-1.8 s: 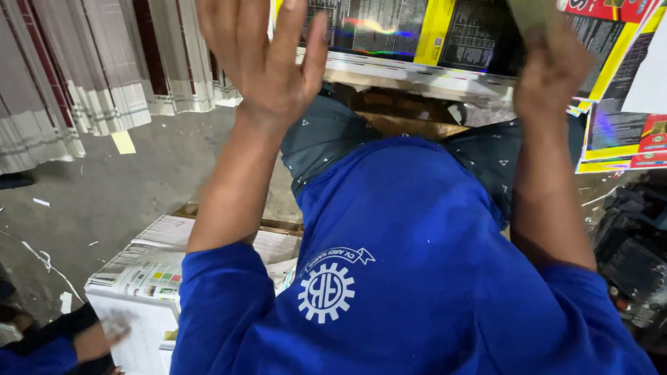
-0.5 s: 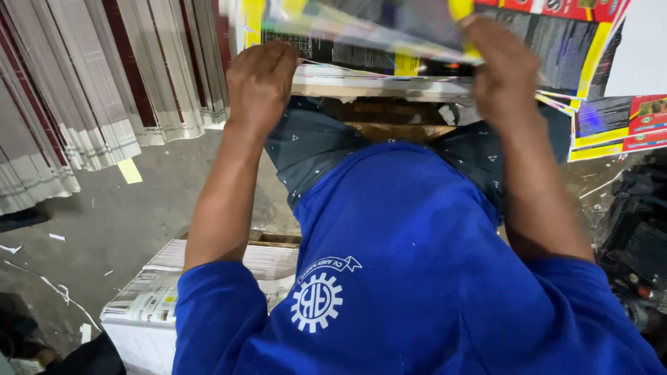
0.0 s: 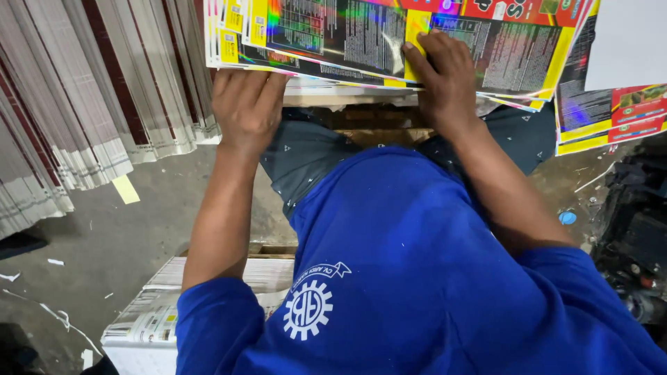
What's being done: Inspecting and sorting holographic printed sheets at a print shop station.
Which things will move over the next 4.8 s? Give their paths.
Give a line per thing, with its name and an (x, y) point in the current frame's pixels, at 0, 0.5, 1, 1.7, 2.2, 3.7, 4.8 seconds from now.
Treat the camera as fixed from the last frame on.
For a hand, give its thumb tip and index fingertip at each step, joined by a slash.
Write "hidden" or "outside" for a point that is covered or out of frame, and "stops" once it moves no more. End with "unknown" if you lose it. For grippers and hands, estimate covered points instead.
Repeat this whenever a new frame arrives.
batch of holographic printed sheets: (406, 36) (546, 19) (571, 17) (555, 16) (415, 41) (552, 24) (543, 12)
left hand: (282, 73)/(282, 62) (281, 76)/(270, 51) (286, 84)/(264, 47) (278, 77)/(268, 64) (248, 67)/(256, 50) (283, 88)/(268, 45) (284, 53)/(271, 33)
right hand: (424, 77)/(407, 47) (551, 10)/(552, 1) (613, 1)/outside (551, 17)/outside (422, 83)/(415, 42) (563, 7)/outside (542, 11)/outside

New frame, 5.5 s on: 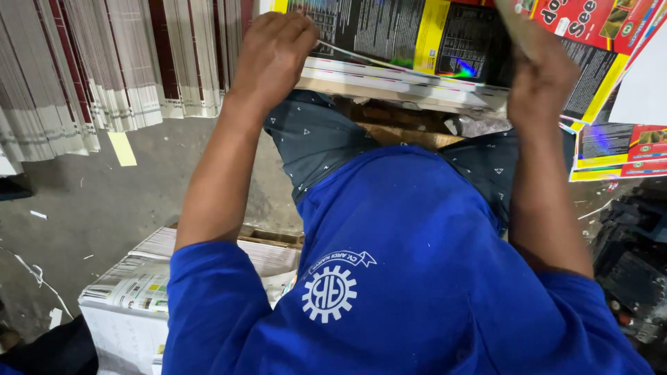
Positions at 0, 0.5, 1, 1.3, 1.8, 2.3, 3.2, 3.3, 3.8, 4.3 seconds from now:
batch of holographic printed sheets: (573, 36) (502, 31) (587, 25) (581, 26) (474, 30) (485, 31) (588, 24) (583, 25) (474, 32) (567, 30)
left hand: (303, 42)/(309, 32) (324, 17)/(326, 6) (317, 68)/(302, 13) (312, 67)/(309, 29) (298, 36)/(308, 26) (299, 26)/(315, 17) (308, 59)/(310, 42) (298, 52)/(306, 38) (292, 41)/(296, 41) (304, 22)/outside
right hand: (525, 48)/(522, 29) (498, 77)/(486, 35) (590, 27)/(602, 14) (560, 33)/(561, 29) (502, 73)/(482, 38) (460, 83)/(468, 38) (571, 27)/(569, 22) (549, 35)/(548, 37) (469, 85)/(472, 45) (530, 45)/(529, 19)

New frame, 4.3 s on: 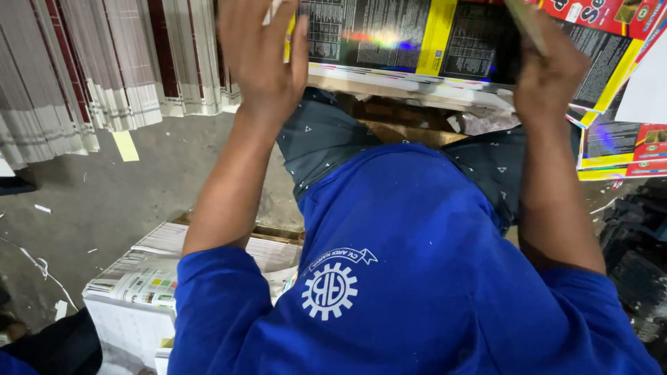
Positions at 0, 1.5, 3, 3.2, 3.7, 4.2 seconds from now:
batch of holographic printed sheets: (573, 29) (485, 30) (486, 29) (519, 26) (592, 20) (481, 30)
left hand: (305, 21)/outside (311, 33)/(313, 24) (303, 30)/(310, 23) (318, 12)/outside (323, 66)/(316, 27) (304, 39)/(313, 23)
right hand: (535, 44)/(534, 18) (461, 82)/(472, 31) (470, 77)/(470, 35) (513, 52)/(505, 20) (564, 23)/(560, 9) (486, 76)/(473, 38)

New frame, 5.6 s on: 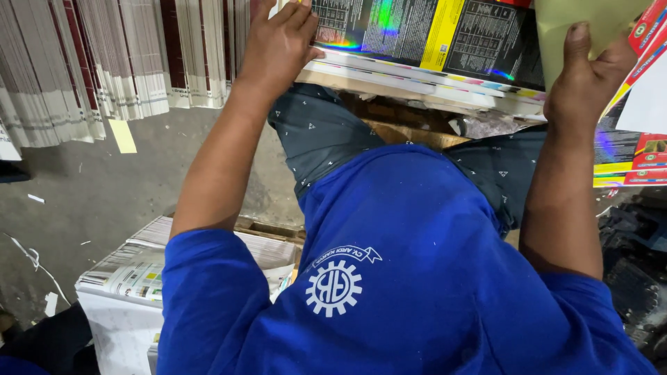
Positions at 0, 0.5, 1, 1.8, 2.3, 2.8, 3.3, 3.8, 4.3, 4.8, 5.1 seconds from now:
batch of holographic printed sheets: (594, 26) (515, 33) (491, 26) (457, 13) (448, 28) outside outside outside outside outside outside
right hand: (579, 27)/(580, 17) (470, 76)/(480, 32) (513, 90)/(500, 49) (591, 58)/(596, 49) (580, 76)/(589, 65) outside outside outside (643, 53)/outside (624, 76)/(638, 60) (571, 65)/(574, 49)

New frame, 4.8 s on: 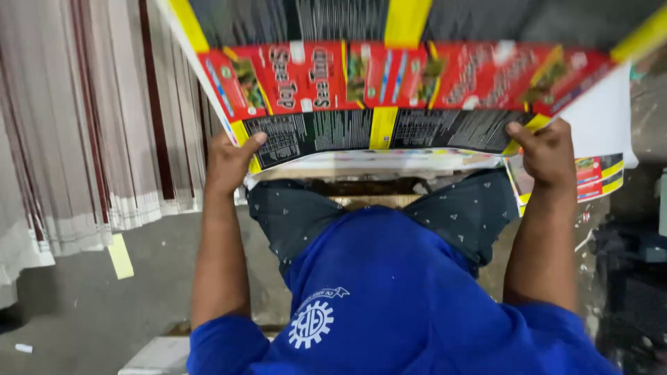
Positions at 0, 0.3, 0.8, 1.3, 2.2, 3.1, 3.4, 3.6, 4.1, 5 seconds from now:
batch of holographic printed sheets: (396, 75) (371, 95) (371, 98) (375, 110) (387, 78) outside outside outside hidden hidden
batch of holographic printed sheets: (351, 119) (351, 119) (351, 119) (351, 119) (351, 119) (351, 119) (351, 119) (351, 119) (318, 101) (298, 119)
left hand: (262, 138)/(259, 128) (275, 144)/(274, 132) (276, 148)/(277, 136) (278, 146)/(277, 133) (227, 118)/(253, 122) (274, 109)/(266, 107) (275, 112)/(268, 109) (276, 108)/(268, 108) (250, 123)/(237, 115) (261, 151)/(249, 151)
right hand: (510, 128)/(514, 117) (475, 127)/(473, 116) (468, 165)/(464, 142) (451, 166)/(444, 149) (430, 148)/(432, 134) outside outside outside (394, 167)/(393, 142) (398, 155)/(390, 139)

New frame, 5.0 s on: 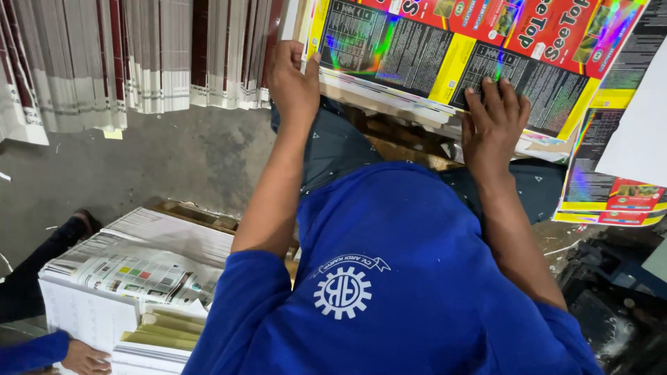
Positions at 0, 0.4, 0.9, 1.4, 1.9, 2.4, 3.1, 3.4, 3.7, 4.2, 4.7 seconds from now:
batch of holographic printed sheets: (464, 36) (464, 38) (462, 56) (543, 60) (607, 74) (559, 71) (591, 66) (603, 67) (490, 64) (566, 58) (621, 37)
left hand: (315, 56)/(301, 50) (309, 46)/(304, 34) (307, 30)/(307, 30) (344, 50)/(339, 23) (362, 86)/(357, 42) (361, 79)/(359, 58) (353, 67)/(342, 24) (351, 78)/(344, 33) (346, 66)/(343, 53) (355, 38)/(339, 5) (353, 86)/(348, 44)
right hand: (467, 116)/(469, 95) (465, 115)/(471, 96) (450, 114)/(472, 76) (537, 76)/(535, 68) (619, 87)/(609, 68) (506, 104)/(514, 76) (593, 73)/(615, 55) (595, 87)/(615, 68) (494, 100)/(486, 74) (543, 74)/(545, 64) (597, 86)/(608, 68)

